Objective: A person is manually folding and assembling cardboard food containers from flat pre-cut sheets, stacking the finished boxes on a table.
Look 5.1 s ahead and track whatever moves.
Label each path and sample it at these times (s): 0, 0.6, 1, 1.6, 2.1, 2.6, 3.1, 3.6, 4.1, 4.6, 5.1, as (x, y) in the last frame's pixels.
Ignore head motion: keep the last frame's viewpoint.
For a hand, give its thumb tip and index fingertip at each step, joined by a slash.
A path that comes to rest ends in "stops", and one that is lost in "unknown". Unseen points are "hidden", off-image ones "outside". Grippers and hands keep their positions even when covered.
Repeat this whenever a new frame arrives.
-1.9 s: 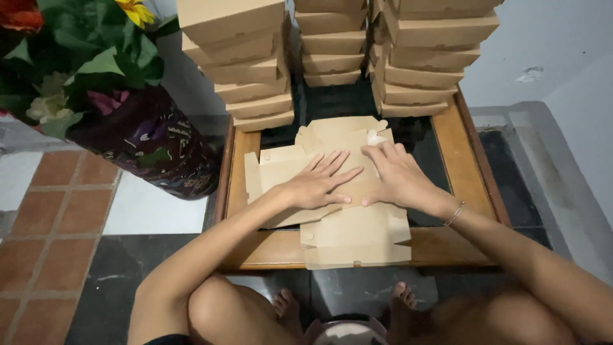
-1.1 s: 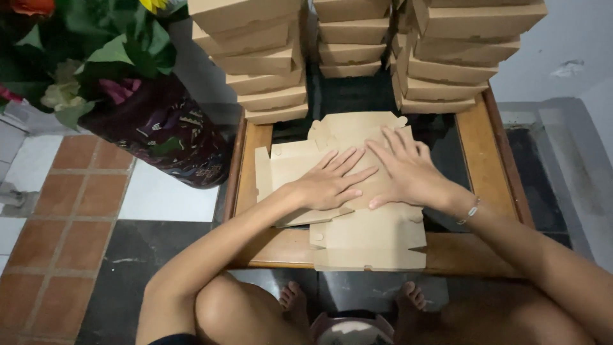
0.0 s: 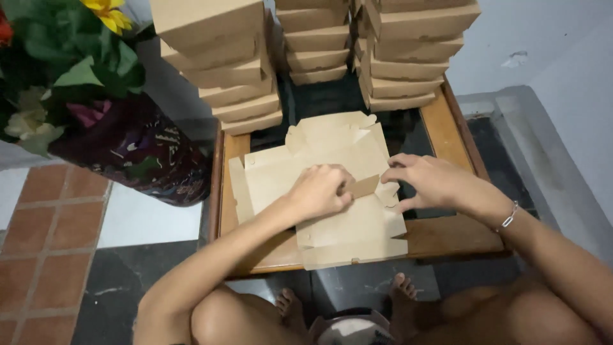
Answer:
flat brown cardboard box blank: (312, 180) (296, 185) (298, 183) (293, 184) (294, 184) (293, 184) (294, 184) (291, 185) (293, 183) (292, 186) (288, 190)
left hand: (349, 196)/(344, 198) (355, 203)/(342, 194) (359, 185)/(360, 188) (366, 190)/(360, 175) (375, 189)/(357, 170) (366, 187)/(356, 170) (362, 185)/(356, 169) (358, 180)/(354, 169) (378, 188)/(356, 169) (373, 187)/(351, 169) (353, 188)/(340, 173)
right hand: (399, 212)/(384, 181) (376, 212)/(376, 194) (374, 199)/(375, 195) (371, 182)/(379, 180) (376, 184)/(385, 172) (380, 188)/(393, 170) (365, 191)/(366, 137) (354, 193)/(355, 132) (393, 186)/(391, 127) (394, 175)/(392, 129) (360, 190)/(368, 139)

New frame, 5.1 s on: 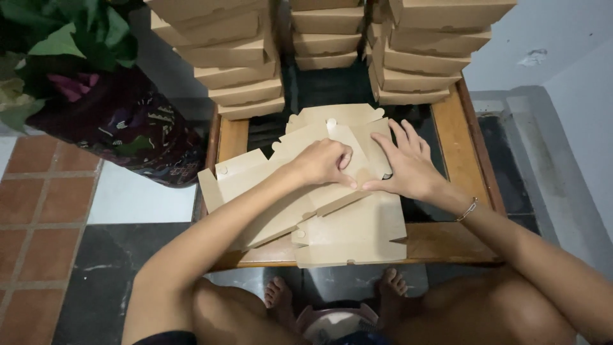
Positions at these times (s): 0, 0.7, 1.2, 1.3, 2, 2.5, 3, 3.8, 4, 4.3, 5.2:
flat brown cardboard box blank: (284, 185) (286, 187) (293, 185) (296, 186) (353, 189) (372, 178) (369, 175) (377, 167) stops
left hand: (352, 188)/(340, 171) (336, 168)/(337, 158) (336, 147)/(339, 116) (337, 148)/(339, 118) (307, 109)/(310, 97) (328, 214)/(332, 228) (303, 226)/(294, 206) (318, 209)/(318, 211) (315, 202)/(320, 203) (317, 193)/(321, 178) (314, 189)/(322, 163)
right hand: (359, 190)/(373, 136) (379, 177)/(389, 131) (346, 238)/(329, 207) (338, 231)/(328, 212) (429, 126)/(412, 117) (419, 152)/(424, 126) (393, 153)/(392, 132) (338, 215)/(339, 207) (336, 216)/(332, 205) (337, 216)/(318, 203) (323, 229)/(300, 207)

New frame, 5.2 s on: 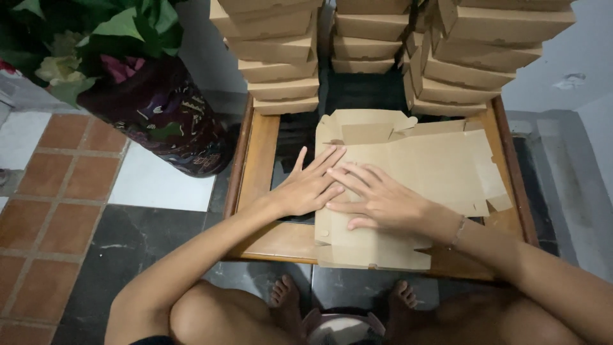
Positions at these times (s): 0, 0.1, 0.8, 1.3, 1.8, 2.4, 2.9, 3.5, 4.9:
left hand: (341, 190)/(350, 165) (341, 191)/(349, 165) (354, 206)/(354, 162) (340, 210)/(348, 162) (336, 219)/(343, 167) (341, 218)/(335, 199) (351, 230)/(347, 205) (353, 206)/(351, 207) (356, 199)/(363, 167)
right hand: (347, 230)/(326, 206) (343, 230)/(324, 206) (379, 214)/(366, 198) (382, 233)/(369, 196) (389, 230)/(378, 193) (379, 234)/(373, 201) (375, 229)/(375, 206) (377, 208)/(378, 205) (376, 197)/(375, 168)

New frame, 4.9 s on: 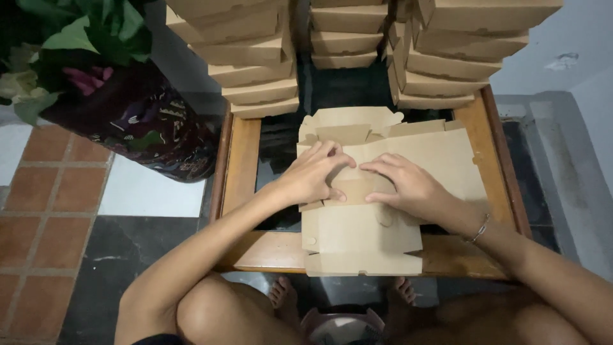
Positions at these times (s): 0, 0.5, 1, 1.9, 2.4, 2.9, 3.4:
left hand: (343, 202)/(349, 168) (338, 196)/(347, 167) (332, 208)/(347, 163) (328, 207)/(347, 160) (353, 208)/(358, 155) (375, 203)/(376, 150) (354, 205)/(357, 150)
right hand: (363, 199)/(361, 169) (349, 205)/(349, 159) (330, 204)/(335, 155) (366, 195)/(370, 146) (369, 185)/(370, 144) (376, 167)/(375, 144) (382, 178)/(378, 152)

